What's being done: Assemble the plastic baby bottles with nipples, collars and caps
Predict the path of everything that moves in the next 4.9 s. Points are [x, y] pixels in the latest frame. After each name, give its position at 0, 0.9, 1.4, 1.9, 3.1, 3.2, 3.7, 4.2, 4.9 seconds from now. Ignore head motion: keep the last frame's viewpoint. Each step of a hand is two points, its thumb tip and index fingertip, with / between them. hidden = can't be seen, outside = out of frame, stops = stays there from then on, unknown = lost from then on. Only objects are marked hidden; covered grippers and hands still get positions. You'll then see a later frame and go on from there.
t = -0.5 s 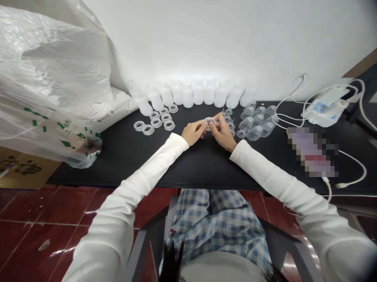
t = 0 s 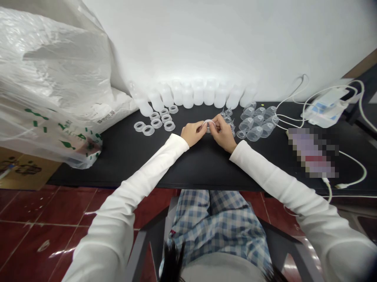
frosted plastic baby bottle: [156, 100] [156, 100] [156, 94] [156, 89] [206, 119] [205, 119] [201, 118] [198, 125] [198, 124]
white plastic collar ring: [209, 123] [214, 125] [211, 127] hidden [220, 114] [219, 114] [216, 117] [213, 122] [213, 121]
clear silicone nipple: [209, 128] [220, 121] [217, 123] hidden [225, 112] [224, 113] [222, 117] [219, 123] [220, 121]
left hand: [207, 124]/[202, 133] [194, 116]/[196, 116] [166, 97]/[155, 80] [168, 95]/[152, 83] [208, 129]/[203, 117] [207, 128]/[203, 115] [201, 127]/[198, 109] [197, 113]/[195, 121] [198, 116]/[196, 121]
right hand: [206, 122]/[212, 126] [220, 115]/[219, 123] [218, 118]/[216, 124] unknown

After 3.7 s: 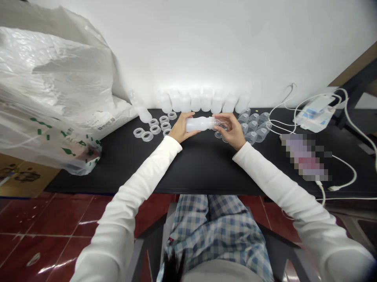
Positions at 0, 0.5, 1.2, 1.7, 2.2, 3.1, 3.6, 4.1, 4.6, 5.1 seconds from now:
frosted plastic baby bottle: [198, 124] [195, 131] [195, 130] [196, 126] [194, 130] [193, 127] [193, 127] [195, 130] [194, 133] [190, 124]
white plastic collar ring: [212, 123] [209, 128] [210, 127] [213, 125] [208, 130] [207, 127] [207, 127] [208, 132] [209, 135] [204, 122]
clear silicone nipple: [218, 123] [215, 128] [216, 126] [218, 126] [214, 131] [212, 128] [213, 128] [214, 133] [215, 136] [209, 121]
left hand: [199, 132]/[195, 115] [195, 119]/[192, 127] [195, 123]/[194, 126] [195, 120]/[194, 122] [191, 115]/[192, 126] [187, 114]/[190, 121] [188, 113]/[190, 122] [190, 116]/[192, 124] [186, 118]/[191, 126] [180, 110]/[186, 120]
right hand: [213, 127]/[214, 117] [214, 132]/[208, 127] [212, 133]/[209, 122] [208, 133]/[210, 120] [207, 136]/[206, 129] [207, 132]/[206, 123] [206, 133]/[209, 122] [204, 136]/[208, 129] [203, 137]/[209, 137] [231, 114]/[233, 116]

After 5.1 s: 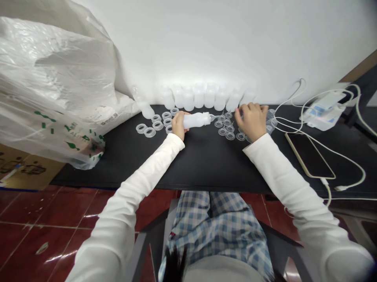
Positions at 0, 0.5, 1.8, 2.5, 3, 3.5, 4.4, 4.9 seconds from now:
frosted plastic baby bottle: [193, 121] [194, 121] [195, 123] [194, 126] [194, 124] [198, 128] [199, 128] [203, 130]
white plastic collar ring: [207, 118] [208, 120] [209, 122] [208, 126] [208, 124] [213, 129] [212, 130] [216, 130]
clear silicone nipple: [213, 118] [214, 120] [215, 121] [214, 126] [215, 124] [219, 130] stops
clear dome bottle cap: [246, 126] [246, 126] [216, 121] [216, 126] [217, 124] [220, 130] stops
left hand: [183, 106]/[189, 117] [185, 108]/[190, 117] [188, 111]/[189, 121] [191, 109]/[190, 120] [183, 109]/[190, 121] [191, 118]/[193, 121] [188, 114]/[194, 120] [198, 127]/[199, 122]
right hand: [235, 111]/[237, 113] [240, 120]/[247, 121] [216, 127]/[215, 123] [216, 131]/[208, 126] [218, 128]/[212, 117] [225, 120]/[216, 126] [214, 128]/[218, 126] [220, 116]/[223, 126]

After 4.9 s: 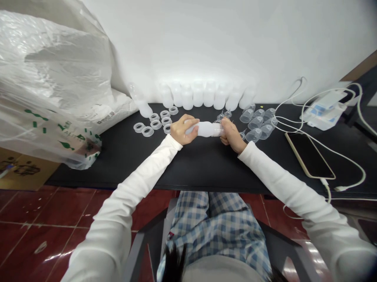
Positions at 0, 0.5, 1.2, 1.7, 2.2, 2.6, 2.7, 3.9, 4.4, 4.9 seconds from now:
frosted plastic baby bottle: [202, 129] [200, 125] [201, 130] [200, 128] [204, 125] [183, 102] [171, 98] [154, 101] [156, 105] [156, 105]
white plastic collar ring: [216, 129] [213, 125] [214, 133] [213, 131] [221, 124] [192, 92] [172, 84] [149, 91] stops
clear silicone nipple: [219, 128] [220, 126] [220, 130] [220, 132] [227, 123] [197, 87] [172, 76] [146, 85] stops
clear dome bottle cap: [222, 130] [222, 126] [219, 134] [221, 132] [228, 123] [197, 86] [172, 74] [146, 85] stops
left hand: [197, 126]/[198, 121] [193, 115]/[195, 118] [196, 124]/[198, 122] [193, 113]/[197, 122] [209, 132]/[204, 118] [190, 110]/[179, 100] [179, 104]/[168, 98] [161, 110]/[152, 108] [151, 118]/[147, 114] [157, 119]/[151, 117]
right hand: [219, 115]/[223, 126] [215, 121]/[218, 122] [213, 118]/[219, 136] [212, 130]/[215, 125] [229, 110]/[227, 121] [231, 114]/[224, 114] [228, 115]/[223, 116] [216, 127]/[215, 125] [215, 125]/[213, 125] [214, 126]/[211, 125]

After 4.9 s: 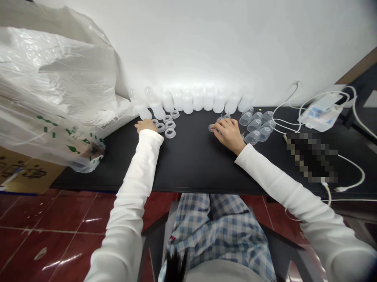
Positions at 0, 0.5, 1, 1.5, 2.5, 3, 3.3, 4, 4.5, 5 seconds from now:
white plastic collar ring: [140, 130] [177, 110] [199, 125] [202, 126] [209, 129] stops
clear silicone nipple: [212, 128] [210, 127] [206, 131] [209, 132] stops
left hand: [158, 122]/[152, 121] [174, 103]/[177, 103] [197, 114]/[201, 122] [200, 117]/[201, 124] [211, 131]/[206, 127] [212, 132]/[205, 130] [209, 134]/[205, 130] [211, 131]/[206, 131] stops
right hand: [213, 128]/[211, 128] [212, 130]/[207, 130] [208, 134]/[204, 131] [209, 131]/[206, 125] stops

